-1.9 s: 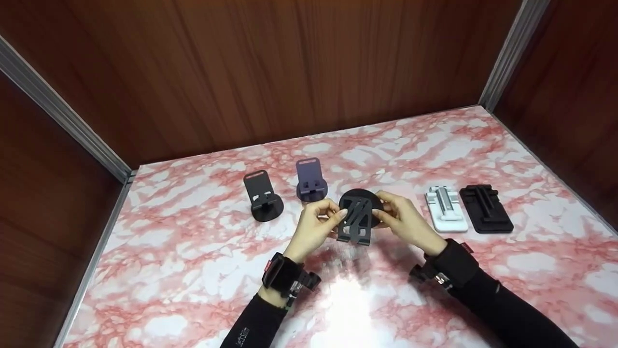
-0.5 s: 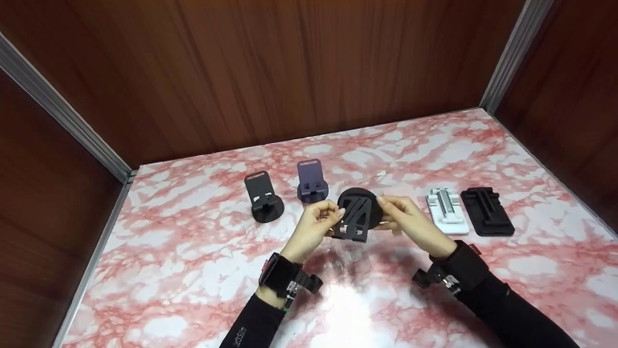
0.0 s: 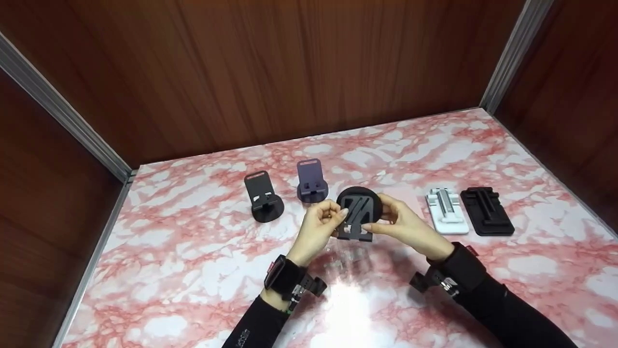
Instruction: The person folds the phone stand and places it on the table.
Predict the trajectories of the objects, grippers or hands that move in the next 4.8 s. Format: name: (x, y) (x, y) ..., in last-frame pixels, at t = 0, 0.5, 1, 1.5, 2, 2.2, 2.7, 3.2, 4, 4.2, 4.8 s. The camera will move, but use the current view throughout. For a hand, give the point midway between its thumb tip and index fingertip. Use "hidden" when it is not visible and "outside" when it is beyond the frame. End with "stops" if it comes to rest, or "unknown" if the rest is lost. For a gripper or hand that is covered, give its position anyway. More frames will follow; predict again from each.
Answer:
left hand: (350, 212) (345, 203) (349, 202) (352, 204) (353, 206) (353, 206) (352, 208) (351, 211) (350, 210) (349, 210) (313, 205)

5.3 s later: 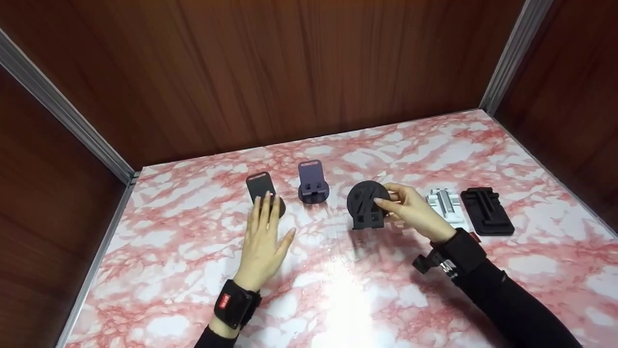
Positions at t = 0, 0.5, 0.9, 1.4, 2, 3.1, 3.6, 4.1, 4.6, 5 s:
black phone stand with Z-shaped cutout plate: (367, 204) (364, 208) (361, 208) (361, 209) (361, 210) (357, 215) stops

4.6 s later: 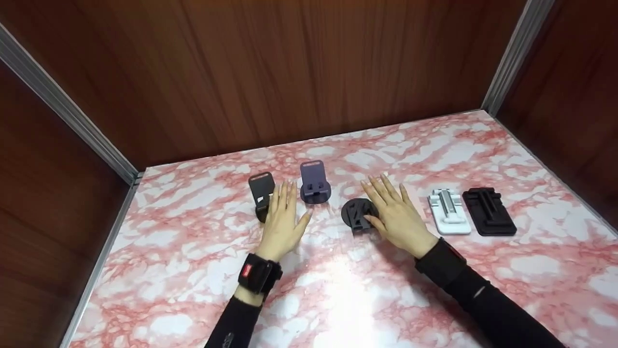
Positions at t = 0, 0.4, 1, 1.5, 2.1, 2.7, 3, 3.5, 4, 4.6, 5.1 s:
purple phone stand: (315, 183) (315, 183) (315, 183) (315, 183) (316, 186) (318, 186) (320, 187) (327, 193) (332, 202) (331, 212) (333, 215)
left hand: (307, 194) (309, 183) (308, 177) (307, 177) (312, 180) (313, 180) (314, 180) (321, 188) (326, 196) (326, 207) (326, 211)

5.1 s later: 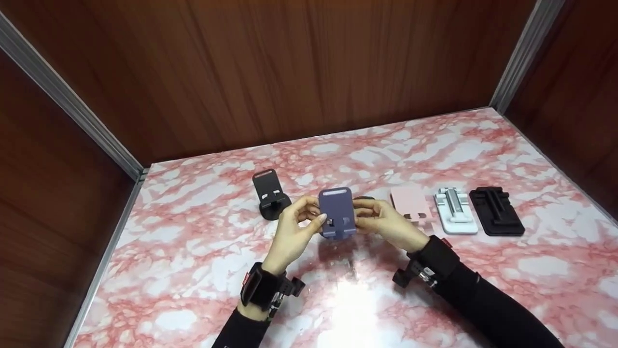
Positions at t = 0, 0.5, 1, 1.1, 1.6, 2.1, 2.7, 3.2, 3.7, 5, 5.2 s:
left hand: (330, 209) (330, 208) (331, 213) (331, 214) (334, 219) (333, 219) (332, 219) (330, 220) (331, 220) (340, 222) (342, 223)

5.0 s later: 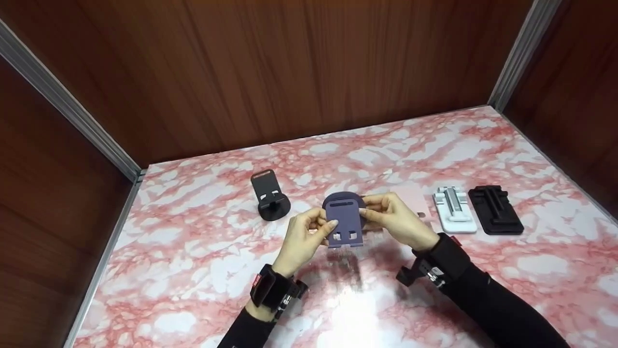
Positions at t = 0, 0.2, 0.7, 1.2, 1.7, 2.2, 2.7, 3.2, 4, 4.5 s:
purple phone stand: (344, 219) (345, 221) (341, 217) (341, 214) (341, 216) (340, 217) (340, 219) (333, 213) (319, 217) (323, 220)
left hand: (339, 222) (341, 223) (338, 219) (332, 204) (336, 207) (336, 210) (336, 212) (327, 205) (318, 209) (321, 210)
right hand: (358, 209) (359, 209) (355, 204) (352, 206) (352, 208) (351, 209) (351, 211) (356, 200) (369, 192) (370, 192)

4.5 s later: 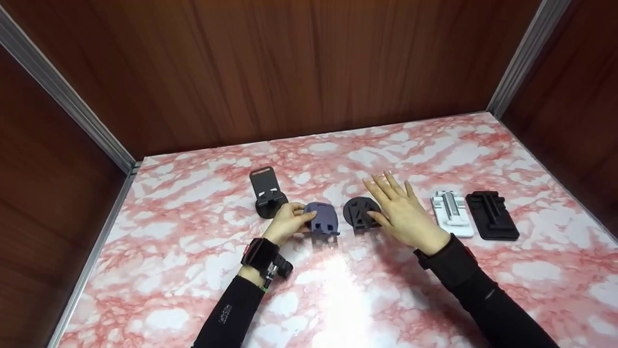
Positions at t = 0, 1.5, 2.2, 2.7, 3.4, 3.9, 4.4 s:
left hand: (320, 209) (315, 202) (292, 185) (276, 178) (262, 182) (266, 189) (267, 187)

